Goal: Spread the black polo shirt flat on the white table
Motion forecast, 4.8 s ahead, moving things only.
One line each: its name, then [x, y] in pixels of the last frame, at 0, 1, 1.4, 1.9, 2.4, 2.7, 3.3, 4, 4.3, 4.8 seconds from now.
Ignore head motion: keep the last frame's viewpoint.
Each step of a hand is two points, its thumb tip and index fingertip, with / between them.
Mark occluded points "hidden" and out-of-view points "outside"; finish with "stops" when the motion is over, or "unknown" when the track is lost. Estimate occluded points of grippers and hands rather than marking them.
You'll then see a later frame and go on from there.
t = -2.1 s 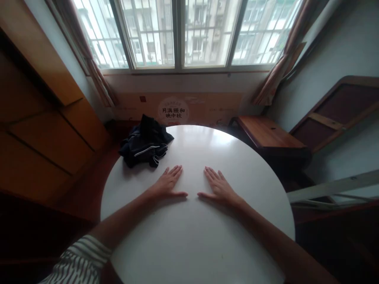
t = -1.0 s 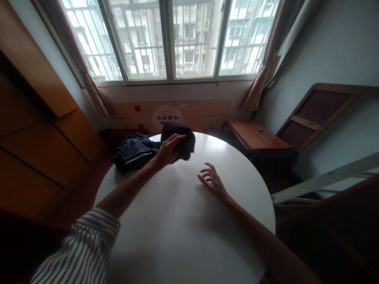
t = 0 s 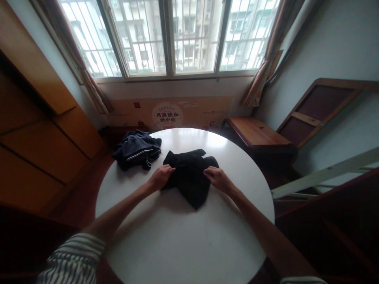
black polo shirt: [189, 175] [190, 177] [186, 172] [188, 200] [193, 203] [190, 204] [190, 200] [191, 203] [186, 182] [188, 162]
left hand: [177, 169]/[171, 178] [168, 159]/[169, 167] [173, 175]/[169, 168] [186, 178]/[183, 181] [210, 188]/[215, 177] [203, 172]/[195, 176] [189, 170]/[187, 178] [160, 202]/[170, 186] [153, 153]/[158, 146] [173, 194]/[174, 179]
right hand: [203, 174]/[202, 176] [221, 172]/[212, 170] [215, 163]/[217, 155] [208, 170]/[207, 163] [215, 163]/[206, 171] [206, 173]/[201, 163] [210, 171]/[205, 166] [227, 181]/[223, 178] [233, 159]/[233, 160] [197, 192]/[196, 177]

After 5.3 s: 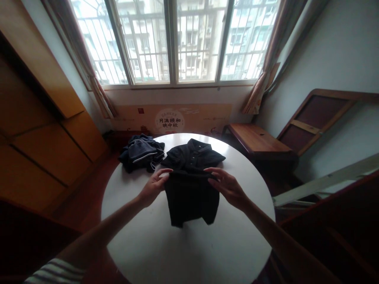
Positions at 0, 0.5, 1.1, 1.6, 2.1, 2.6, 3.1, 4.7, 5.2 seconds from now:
black polo shirt: [192, 180] [189, 194] [183, 187] [191, 196] [194, 200] [194, 210] [194, 182] [193, 183] [194, 195]
left hand: [171, 176]/[172, 171] [187, 207]/[178, 213] [142, 176]/[145, 175] [148, 213]/[148, 202] [137, 210]/[139, 202] [182, 178]/[179, 169] [186, 156]/[182, 151] unknown
right hand: [208, 184]/[204, 171] [192, 219]/[186, 201] [222, 193]/[224, 198] [249, 226]/[234, 209] [268, 200]/[261, 208] [201, 176]/[200, 168] [202, 153]/[200, 150] [244, 201]/[247, 176] [255, 214]/[250, 212]

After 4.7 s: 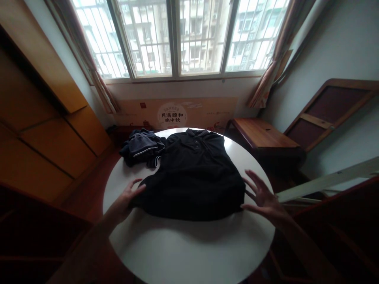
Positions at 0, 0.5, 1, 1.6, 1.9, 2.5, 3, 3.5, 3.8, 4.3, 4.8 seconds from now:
black polo shirt: [193, 177] [193, 189] [196, 196] [196, 195] [196, 194] [197, 194] [195, 191] [193, 192] stops
right hand: [244, 196]/[248, 171] [255, 209]/[250, 207] [228, 186]/[226, 182] [212, 157]/[213, 152] [231, 150]/[235, 145] [219, 151]/[221, 149] [203, 151]/[203, 147] stops

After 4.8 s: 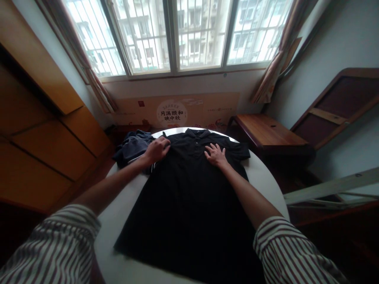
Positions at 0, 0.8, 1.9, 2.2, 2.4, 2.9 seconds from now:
left hand: [168, 147]/[169, 145] [119, 240]/[137, 235] [167, 147]/[167, 141] [154, 144]/[155, 143] [154, 148]/[155, 144] [163, 154]/[163, 153]
right hand: [205, 152]/[205, 147] outside/[245, 263] [200, 154]/[200, 148] stops

